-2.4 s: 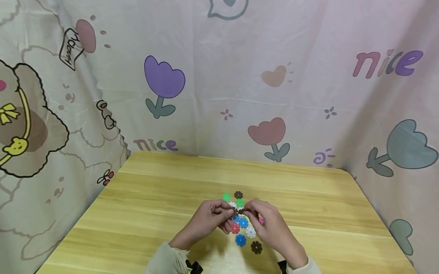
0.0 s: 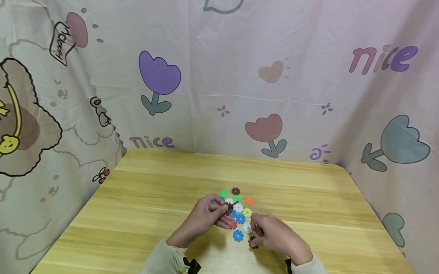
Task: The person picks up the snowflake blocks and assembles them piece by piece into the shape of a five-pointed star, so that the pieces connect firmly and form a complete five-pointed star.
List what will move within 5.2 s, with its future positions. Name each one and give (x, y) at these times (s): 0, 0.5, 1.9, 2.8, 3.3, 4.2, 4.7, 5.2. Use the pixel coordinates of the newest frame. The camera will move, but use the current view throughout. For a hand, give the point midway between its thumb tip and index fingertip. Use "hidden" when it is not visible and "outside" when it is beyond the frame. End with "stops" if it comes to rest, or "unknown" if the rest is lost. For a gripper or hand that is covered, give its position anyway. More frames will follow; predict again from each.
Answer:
brown snowflake block: (229, 208) (229, 209) (231, 211) (234, 213) (237, 213) (268, 199) (276, 204) (273, 204)
brown snowflake block: (235, 204) (234, 203) (238, 205) (240, 207) (242, 207) (275, 197) (282, 201) (281, 201)
brown snowflake block: (253, 242) (252, 240) (244, 215) (242, 213) (243, 214) (275, 200) (281, 204) (280, 206)
left hand: (225, 211) (225, 211) (227, 211) (229, 215) (232, 217) (233, 241) stops
right hand: (247, 243) (249, 246) (241, 222) (239, 220) (241, 221) (273, 208) (280, 212) (281, 212)

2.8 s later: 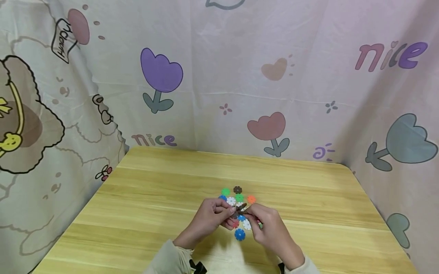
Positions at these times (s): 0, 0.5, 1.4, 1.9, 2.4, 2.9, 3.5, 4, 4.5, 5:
brown snowflake block: (236, 212) (239, 213) (271, 198) (278, 203) stops
brown snowflake block: (242, 206) (244, 207) (277, 196) (284, 200) stops
brown snowflake block: (244, 212) (245, 213) (277, 200) (283, 203) stops
blue snowflake block: (240, 234) (240, 234) (240, 234) (241, 236) (239, 236) (234, 224) (234, 213) (237, 212) stops
dark green snowflake block: hidden hidden (262, 229) (262, 229) (262, 229) (261, 228) (259, 228) (247, 208) (244, 209) (243, 211)
left hand: (231, 214) (234, 216) (235, 240) (239, 244) (237, 241) (231, 229) (230, 216) (232, 215) (231, 214) (235, 216)
right hand: (241, 219) (243, 220) (275, 207) (283, 211) (284, 211) (261, 228) (255, 235) (243, 217) stops

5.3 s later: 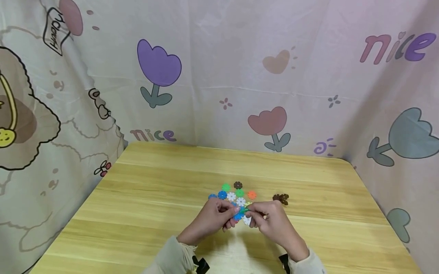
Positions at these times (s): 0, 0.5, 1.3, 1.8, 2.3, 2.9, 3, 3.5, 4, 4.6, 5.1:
blue snowflake block: (239, 212) (237, 208) (237, 208) (237, 207) (237, 207) (238, 209) (238, 210) (235, 209) (251, 213) (286, 213) (287, 212)
dark green snowflake block: (246, 209) (242, 203) (240, 201) (240, 200) (239, 201) (241, 202) (242, 203) (242, 203) (259, 208) (293, 211) (295, 211)
white snowflake block: (247, 220) (247, 220) (247, 223) (249, 211) (247, 204) (245, 207) (245, 208) (242, 211) (260, 214) (293, 216) (295, 217)
left hand: (236, 216) (233, 210) (233, 212) (233, 211) (233, 211) (234, 213) (234, 214) (232, 216) (237, 222) (231, 224) (230, 222)
right hand: (241, 217) (244, 217) (246, 227) (246, 219) (243, 211) (241, 214) (241, 215) (237, 217) (256, 221) (292, 222) (292, 222)

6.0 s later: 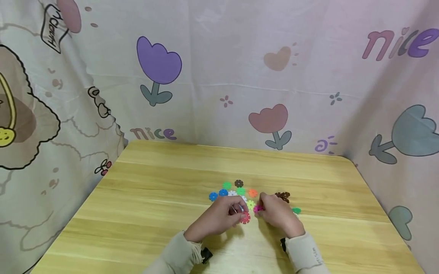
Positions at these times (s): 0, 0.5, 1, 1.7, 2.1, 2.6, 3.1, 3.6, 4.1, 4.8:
red snowflake block: (245, 218) (239, 210) (237, 203) (238, 205) (238, 202) (238, 201) (238, 201) (236, 197) stops
pink snowflake block: (258, 209) (258, 207) (247, 199) (244, 201) (245, 196) (239, 196) (239, 196) (241, 188) stops
blue snowflake block: (243, 209) (243, 209) (243, 209) (243, 209) (243, 209) (245, 209) (244, 211) (247, 194) (245, 193) (242, 194)
left hand: (242, 218) (236, 212) (234, 206) (234, 206) (235, 202) (233, 202) (233, 202) (232, 198) stops
right hand: (253, 215) (253, 215) (244, 206) (241, 207) (241, 199) (240, 214) (239, 216) (244, 202) stops

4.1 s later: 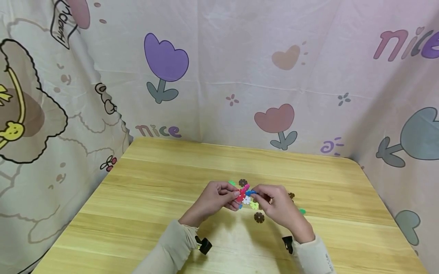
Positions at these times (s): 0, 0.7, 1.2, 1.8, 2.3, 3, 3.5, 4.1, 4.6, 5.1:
red snowflake block: (241, 196) (240, 197) (240, 198) (293, 189) (307, 198) stops
pink snowflake block: (246, 188) (244, 190) (246, 191) (302, 188) (315, 197) stops
blue snowflake block: (250, 193) (248, 194) (247, 196) (301, 192) (313, 200) (314, 204) stops
brown snowflake block: (259, 217) (259, 217) (259, 217) (259, 217) (259, 217) (259, 217) (259, 217) (258, 216) (257, 207) (253, 199)
left hand: (236, 196) (236, 198) (238, 199) (236, 209) (234, 210) (235, 210) (232, 206) (238, 205) (241, 203) (241, 202)
right hand: (247, 200) (247, 198) (246, 201) (300, 200) (313, 207) (316, 210) (287, 210) (253, 221) (253, 212) (250, 204)

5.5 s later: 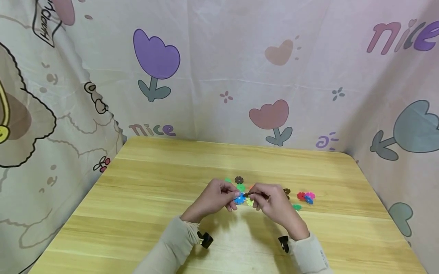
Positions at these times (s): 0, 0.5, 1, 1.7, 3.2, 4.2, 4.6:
brown snowflake block: (248, 195) (248, 194) (248, 192) (245, 188) (242, 186) (243, 188) (245, 188)
yellow snowflake block: (250, 202) (250, 202) (250, 202) (251, 201) (246, 191) stops

